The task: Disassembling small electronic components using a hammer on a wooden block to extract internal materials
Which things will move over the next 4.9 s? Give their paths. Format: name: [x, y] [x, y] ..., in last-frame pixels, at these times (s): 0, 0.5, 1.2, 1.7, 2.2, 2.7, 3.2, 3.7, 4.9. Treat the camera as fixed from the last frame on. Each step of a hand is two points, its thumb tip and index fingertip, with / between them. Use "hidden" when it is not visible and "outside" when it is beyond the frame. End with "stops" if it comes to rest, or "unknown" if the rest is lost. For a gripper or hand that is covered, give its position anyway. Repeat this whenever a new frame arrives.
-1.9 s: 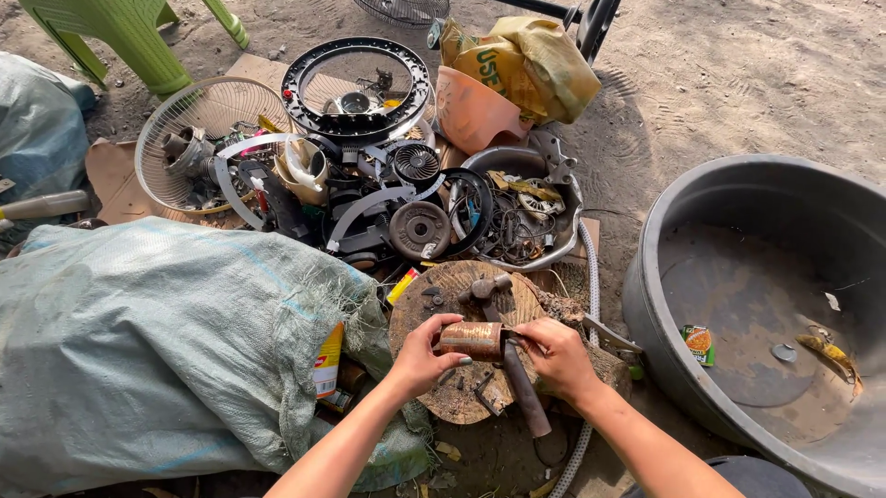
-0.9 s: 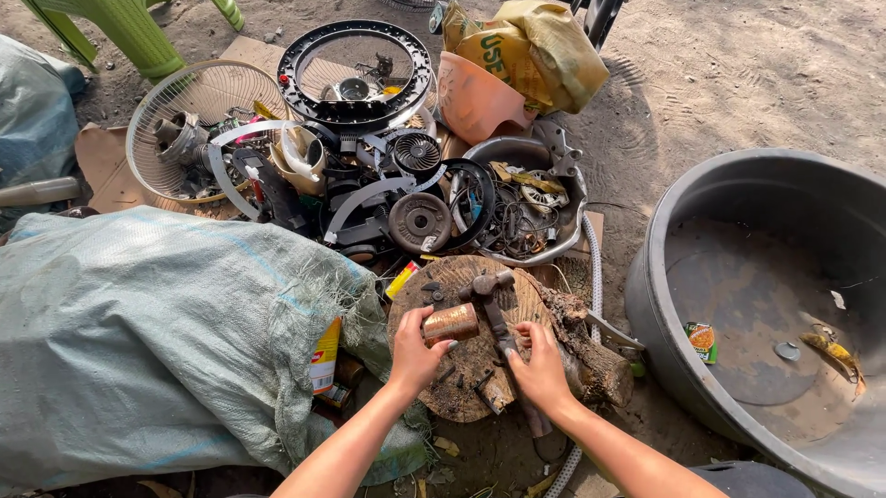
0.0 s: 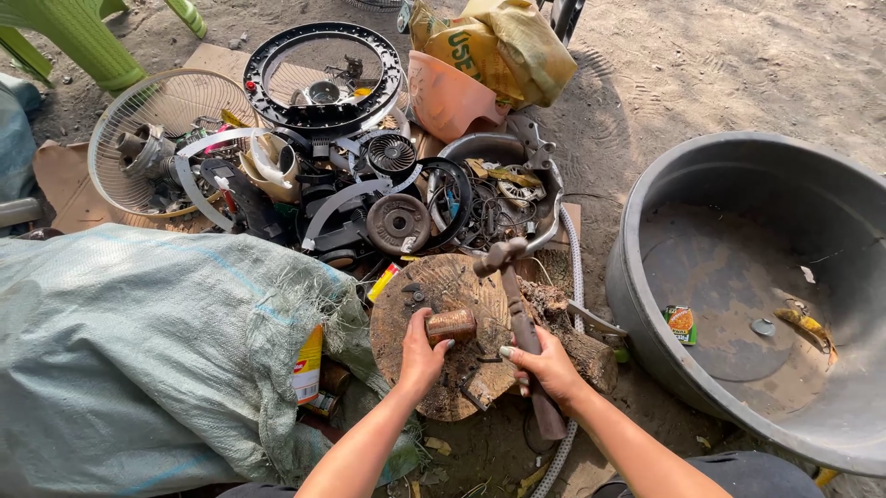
ball-peen hammer: [523, 332] [510, 370] [503, 363] [501, 365] [498, 369] [515, 351] [520, 355] [511, 366] [509, 363]
right hand: [506, 352]/[513, 341] [510, 402]/[519, 399] [499, 388]/[506, 389] [498, 390]/[500, 387] [499, 396]/[502, 390] [506, 375]/[509, 370] [519, 373]/[520, 370] [505, 384]/[507, 380] [508, 389]/[514, 385]

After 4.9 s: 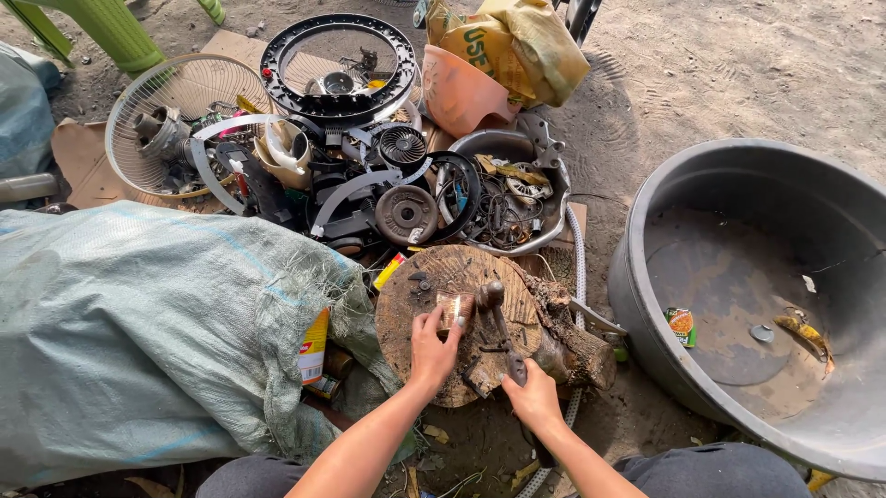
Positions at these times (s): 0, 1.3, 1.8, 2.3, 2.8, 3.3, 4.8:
left hand: [459, 319]/[439, 305] [450, 330]/[446, 314] [448, 329]/[450, 320] [446, 327]/[445, 315] [457, 329]/[443, 313] [466, 328]/[441, 304] [461, 330]/[443, 300]
right hand: [507, 380]/[512, 377] [511, 380]/[514, 381] [505, 379]/[507, 379] [509, 364]/[514, 362] [499, 377]/[503, 373] [494, 386]/[493, 382] [496, 365]/[499, 367]

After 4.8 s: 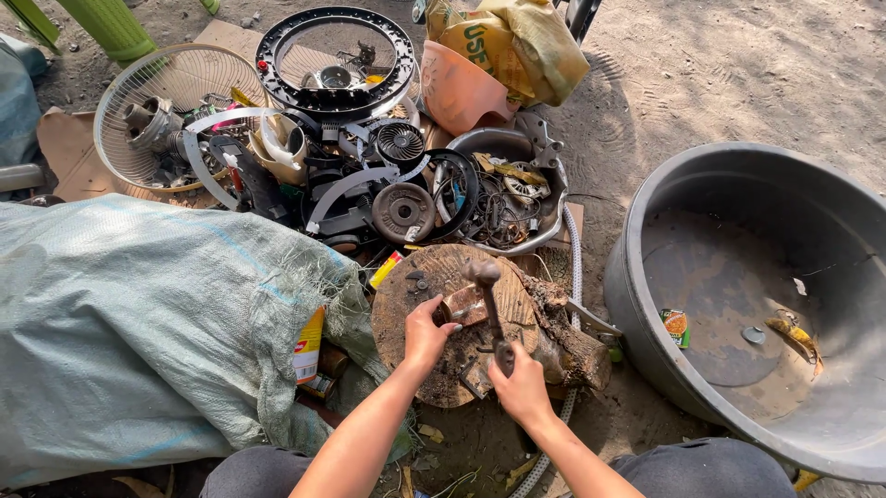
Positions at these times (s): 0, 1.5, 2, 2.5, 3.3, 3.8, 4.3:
ball-peen hammer: [500, 340] [516, 318] [504, 335] [525, 345] [521, 348] [500, 353] [519, 325]
right hand: [492, 363]/[494, 365] [508, 361]/[511, 363] [501, 363]/[502, 363] [519, 372]/[521, 373] [512, 371]/[517, 377] [493, 381]/[499, 386] [511, 357]/[513, 360]

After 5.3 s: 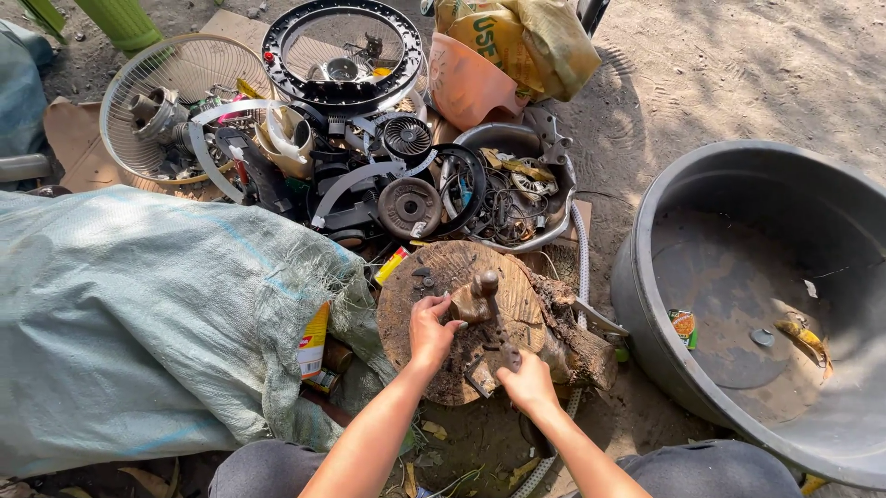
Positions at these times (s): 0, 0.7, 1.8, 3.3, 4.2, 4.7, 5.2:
ball-peen hammer: [505, 347] [514, 354] [515, 331] [510, 342] [504, 353] [521, 353] [527, 349]

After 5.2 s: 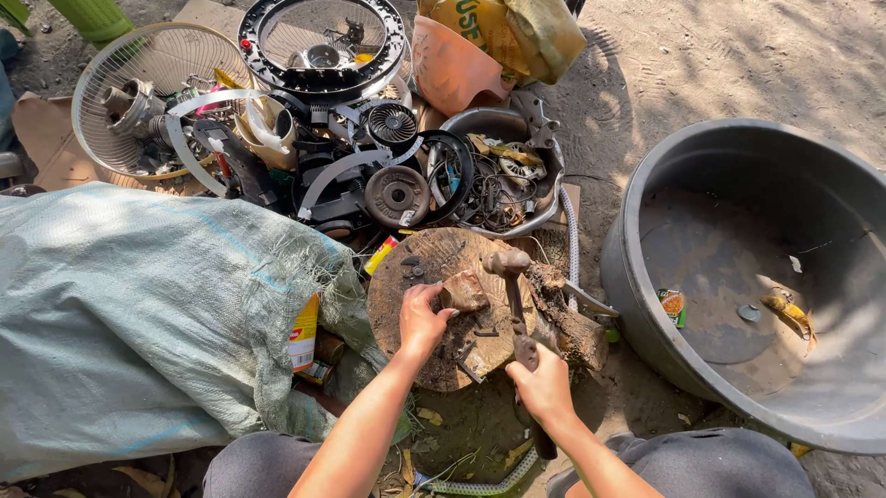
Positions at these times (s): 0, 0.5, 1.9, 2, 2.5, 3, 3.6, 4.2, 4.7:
rusty copper-colored tin can: [464, 292] [464, 290] [473, 292] [478, 300] [479, 313] [478, 316] [479, 311] [639, 238] [701, 279]
ball-peen hammer: [522, 336] [507, 341] [477, 339] stops
left hand: [450, 312]/[439, 287] [451, 311]/[440, 286] [472, 325]/[451, 300] [477, 332]/[456, 307] [473, 345]/[459, 310] [471, 348]/[460, 311] [471, 342]/[460, 304] stops
right hand: [514, 368]/[513, 368] [503, 371]/[510, 376] [500, 302]/[501, 281] [509, 306]/[508, 286] [507, 322]/[506, 310] [503, 325]/[502, 317] [504, 321]/[504, 313] [648, 261]/[651, 263] [552, 298]/[548, 281]

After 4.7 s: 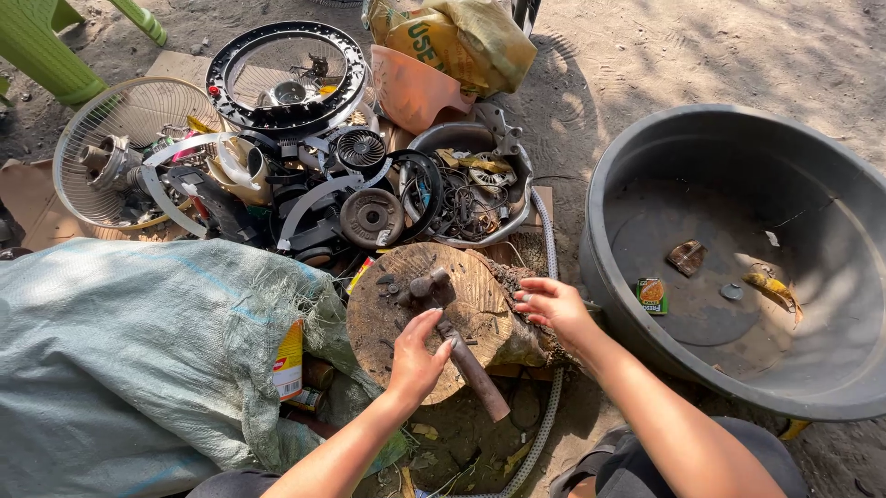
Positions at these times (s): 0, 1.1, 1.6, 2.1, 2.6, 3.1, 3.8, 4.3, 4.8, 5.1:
ball-peen hammer: [461, 351] [461, 351] [461, 351] [461, 351] [461, 351] [461, 351] [461, 351] [461, 351] [461, 351] [445, 322]
rusty brown tin can: [317, 375] [317, 375] [317, 375] [317, 375] [317, 375] [314, 382] [324, 344] [410, 319] stops
left hand: [450, 345]/[441, 314] [343, 384]/[339, 361] [343, 403]/[329, 373] [337, 413]/[318, 388] [329, 401]/[320, 397] [329, 384]/[333, 387] [344, 373]/[350, 366] [422, 343]/[414, 329] [416, 342]/[397, 320] [431, 350]/[394, 316]
right hand: [526, 299]/[522, 282] [461, 368]/[449, 329] [465, 370]/[453, 331] [358, 405]/[338, 391] [339, 402]/[339, 375] [328, 397]/[336, 376] [344, 375]/[350, 344] [440, 353]/[438, 327] [452, 355]/[452, 316] [455, 349]/[454, 316]

